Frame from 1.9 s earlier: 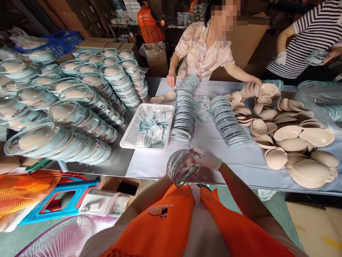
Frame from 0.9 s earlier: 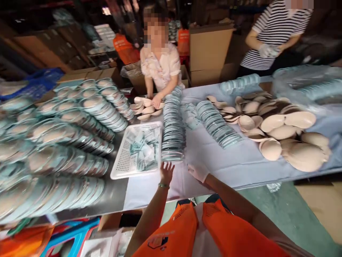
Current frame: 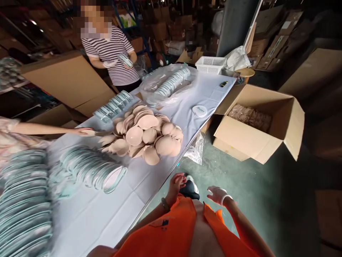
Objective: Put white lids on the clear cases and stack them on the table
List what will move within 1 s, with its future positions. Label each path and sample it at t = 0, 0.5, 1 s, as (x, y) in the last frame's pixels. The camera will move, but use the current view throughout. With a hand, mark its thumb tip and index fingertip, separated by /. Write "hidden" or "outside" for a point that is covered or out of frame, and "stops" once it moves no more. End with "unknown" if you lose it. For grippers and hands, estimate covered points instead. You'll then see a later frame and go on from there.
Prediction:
left hand: (185, 174)/(183, 174) (194, 114)/(194, 120) (185, 100)/(184, 108)
right hand: (208, 196)/(206, 190) (214, 141)/(214, 141) (207, 93)/(208, 95)

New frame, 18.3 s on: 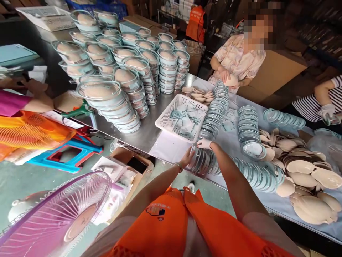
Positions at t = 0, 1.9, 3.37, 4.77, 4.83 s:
long nested stack of clear cases: (235, 170) (213, 171) (246, 180) stops
white oval lid with logo: hidden (274, 181) (280, 169) (267, 160) (263, 160)
clear oval case with teal rim: hidden (269, 194) (281, 172) (268, 162) (264, 162)
left hand: (193, 151)/(192, 144) (267, 194)/(266, 178) (273, 148)/(266, 145) (254, 158)/(242, 142) (253, 158)/(241, 142)
right hand: (195, 145)/(198, 146) (276, 178)/(277, 178) (316, 165)/(278, 163) unknown

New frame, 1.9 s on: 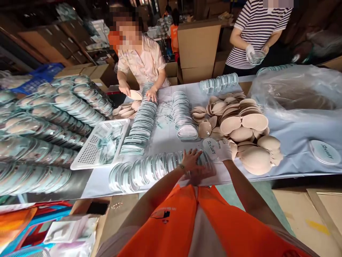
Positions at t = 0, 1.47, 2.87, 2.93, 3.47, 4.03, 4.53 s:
white oval lid with logo: (212, 149) (128, 156) (114, 154) (120, 153) (158, 145) (183, 136) (183, 131)
clear oval case with teal rim: (206, 166) (131, 158) (116, 155) (121, 155) (160, 146) (185, 139) (184, 134)
left hand: (203, 168)/(201, 151) (104, 141)/(121, 137) (79, 165)/(103, 145) (84, 164)/(104, 145) (143, 147)/(150, 140) (178, 131)/(184, 141) (170, 139)/(168, 139)
right hand: (211, 146)/(214, 144) (135, 137)/(120, 151) unknown

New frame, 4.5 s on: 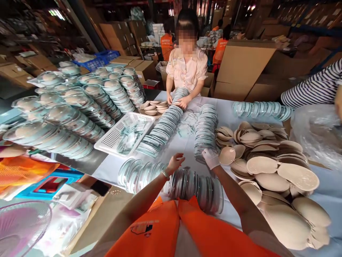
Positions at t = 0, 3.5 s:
left hand: (187, 157)/(185, 155) (157, 163)/(162, 133)

